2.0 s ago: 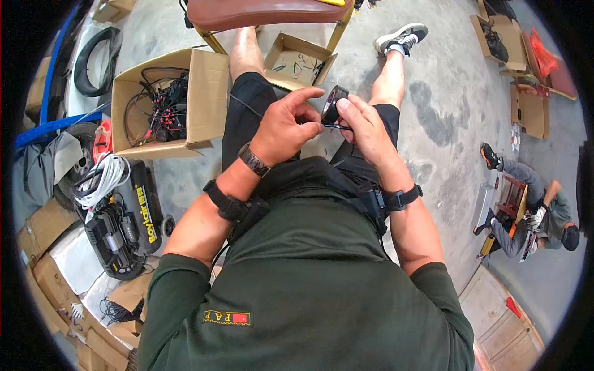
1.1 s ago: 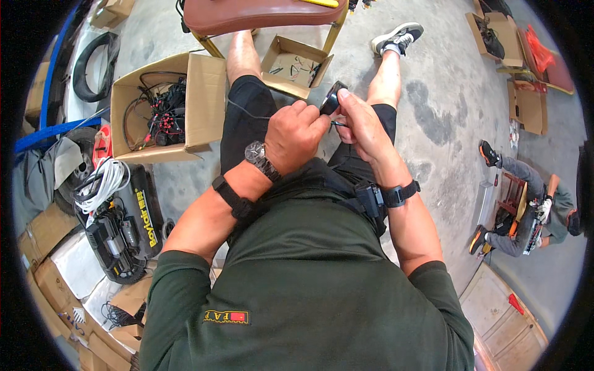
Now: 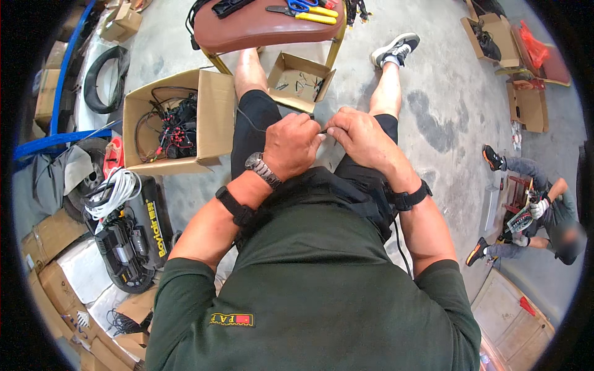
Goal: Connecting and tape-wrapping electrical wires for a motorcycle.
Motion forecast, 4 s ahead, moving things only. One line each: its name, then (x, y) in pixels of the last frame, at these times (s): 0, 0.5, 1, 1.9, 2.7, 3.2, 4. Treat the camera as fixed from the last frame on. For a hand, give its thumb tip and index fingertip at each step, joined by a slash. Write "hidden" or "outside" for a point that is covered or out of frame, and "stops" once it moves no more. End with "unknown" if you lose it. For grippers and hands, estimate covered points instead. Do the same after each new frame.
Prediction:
thin black cable with blue connector: (324, 132) (316, 151) (318, 151) (314, 142) (309, 142) (307, 138) (318, 101)
left hand: (320, 137)/(316, 132) (312, 156)/(305, 155) (308, 158)/(307, 160) (309, 142)/(307, 140) (309, 143)/(304, 139) (306, 141)/(300, 136) (315, 111)/(309, 111)
right hand: (333, 131)/(333, 128) (327, 152)/(326, 146) (320, 147)/(326, 156) (315, 141)/(320, 150) (315, 141)/(317, 152) (308, 138)/(309, 147) (322, 113)/(311, 89)

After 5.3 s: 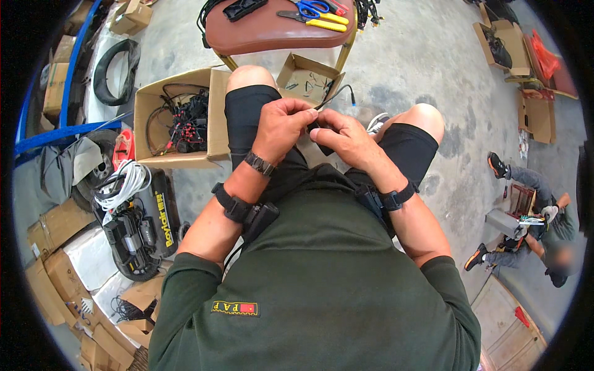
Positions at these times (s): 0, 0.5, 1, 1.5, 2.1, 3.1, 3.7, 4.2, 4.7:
roll of black electrical tape: (320, 139) (329, 145) (312, 151) (316, 153) (317, 138) (323, 121) (321, 114) (322, 121) (312, 143)
thin black cable with blue connector: (317, 109) (320, 115) (300, 125) (304, 124) (302, 120) hidden (316, 130) (319, 134) (322, 139)
left hand: (314, 111)/(315, 110) (316, 112)/(318, 113) (291, 119)/(295, 111) (294, 123)/(297, 114) (290, 136)/(306, 118) (301, 141)/(308, 123) (308, 119)/(308, 113) (311, 123)/(314, 118) (311, 129)/(313, 120)
right hand: (313, 134)/(312, 126) (325, 135)/(314, 130) (308, 143)/(303, 142) (308, 138)/(300, 146) (326, 113)/(303, 140) (323, 122)/(308, 134) (333, 135)/(337, 108) (338, 140)/(338, 136) (336, 144)/(336, 143)

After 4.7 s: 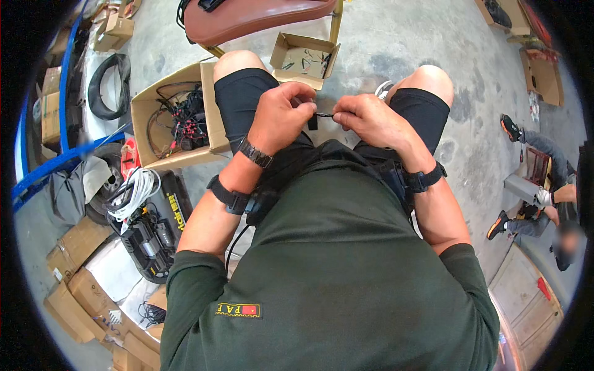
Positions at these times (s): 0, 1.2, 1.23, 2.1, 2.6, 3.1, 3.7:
roll of black electrical tape: (313, 121) (316, 106) (316, 104) (323, 125) (330, 129) (336, 125) (335, 111)
thin black cable with blue connector: (323, 115) (317, 92) (317, 92) (310, 89) (312, 92) (317, 102) (315, 113)
left hand: (309, 105)/(310, 96) (308, 102)/(310, 86) (309, 102)/(311, 85) (302, 97)/(305, 83) (307, 99)/(307, 90) (307, 106)/(317, 101) (307, 112)/(316, 96)
right hand: (338, 118)/(338, 117) (325, 113)/(325, 100) (323, 112)/(323, 98) (313, 111)/(315, 119) (319, 115)/(315, 122) (325, 108)/(315, 114) (331, 120)/(318, 94)

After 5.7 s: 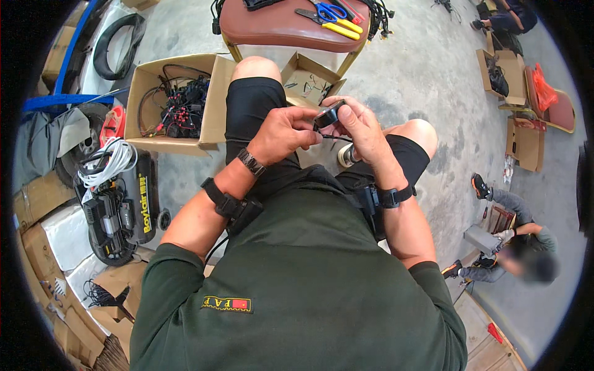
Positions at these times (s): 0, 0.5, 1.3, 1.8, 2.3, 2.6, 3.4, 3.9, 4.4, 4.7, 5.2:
roll of black electrical tape: (329, 114) (321, 104) (325, 115) (325, 116) (326, 119) (324, 126) (319, 142) (310, 107) (317, 133) (321, 139) (317, 132)
thin black cable with blue connector: (325, 136) (328, 138) (323, 136) (323, 138) (323, 142) (322, 144) (319, 136) (298, 101) (317, 131) (324, 135) (316, 127)
blue-handled scissors: (322, 9) (322, 9) (322, 9) (322, 9) (322, 9) (322, 9) (322, 9) (322, 9) (322, 9) (318, 7) (376, 57)
left hand: (317, 137)/(323, 119) (321, 138)/(316, 137) (320, 128)/(320, 130) (321, 131)/(319, 132) (320, 136)/(316, 135) (319, 138)/(312, 134) (315, 140)/(313, 135) (297, 100)/(295, 108) (314, 132)/(313, 134) (320, 136)/(321, 139) (313, 132)/(314, 130)
right hand: (345, 103)/(327, 104) (332, 105)/(324, 102) (331, 138)/(330, 132) (331, 143)/(331, 141) (330, 149)/(333, 143) (330, 149)/(331, 144) (331, 138)/(331, 132) (337, 144)/(337, 138) (335, 48)/(333, 41) (330, 21)/(329, 14) (370, 69)/(365, 53)

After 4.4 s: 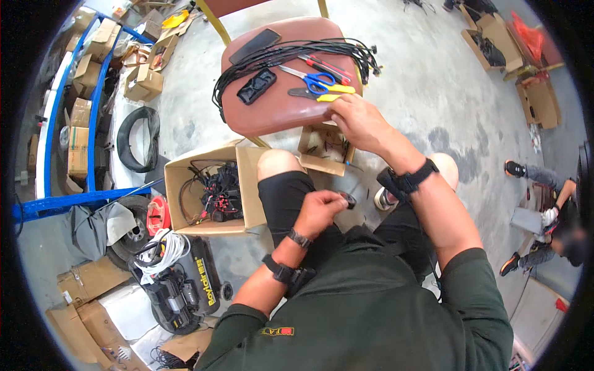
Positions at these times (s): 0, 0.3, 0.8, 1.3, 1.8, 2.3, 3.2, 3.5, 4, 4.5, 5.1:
roll of black electrical tape: (348, 200) (350, 203) (348, 199) (325, 169) (323, 171) (322, 177) (331, 179) (340, 188) (348, 201) stops
thin black cable with blue connector: (347, 198) (354, 200) (346, 194) (315, 187) (325, 190) (327, 196) (335, 208) (341, 220) (347, 232) stops
blue-handled scissors: (311, 80) (307, 76) (375, 120) (380, 220) (371, 221) (371, 227) (393, 205) (389, 212) (387, 219) stops
left hand: (345, 201)/(345, 202) (351, 203)/(353, 204) (344, 200)/(345, 197) (318, 176)/(321, 174) (317, 178)/(328, 178) (323, 185)/(331, 178) (324, 211)/(335, 189) (332, 224)/(344, 201) (338, 235)/(353, 212) (340, 233)/(353, 210) (342, 230)/(351, 205)
right hand: (338, 118)/(334, 111) (324, 85)/(320, 77) (374, 133)/(365, 114) (381, 236)/(372, 214) (381, 225)/(366, 226) (385, 225)/(368, 231) (413, 210)/(399, 197) (412, 218)/(396, 205) (409, 222)/(391, 211) (400, 229)/(385, 218) (401, 224)/(386, 218)

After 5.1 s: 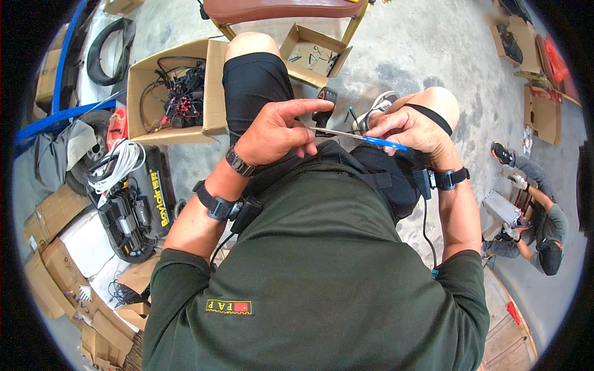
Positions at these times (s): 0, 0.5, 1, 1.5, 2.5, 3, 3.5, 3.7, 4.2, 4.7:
roll of black electrical tape: (325, 101) (325, 96) (324, 90) (325, 96) outside stops
thin black cable with blue connector: (321, 136) (329, 122) (333, 125) (326, 120) (317, 112) (328, 122) (321, 122) (321, 122) (320, 125) (309, 121)
blue-handled scissors: (366, 138) (375, 49) outside stops
left hand: (313, 135)/(329, 108) (318, 127)/(333, 100) (320, 130)/(341, 105) (316, 125)/(333, 101) (309, 118)/(317, 82) (316, 122)/(326, 85) (310, 127)/(316, 111) (313, 125)/(317, 115) (314, 139)/(308, 144) (308, 126)/(312, 116)
right hand: (384, 147)/(367, 136) (391, 64)/(382, 53) outside (354, 89)/(335, 65) (319, 35)/(312, 29) (339, 130)/(336, 117) (330, 130)/(330, 122) (330, 131)/(331, 123) (330, 128)/(334, 122) (322, 128)/(320, 123)

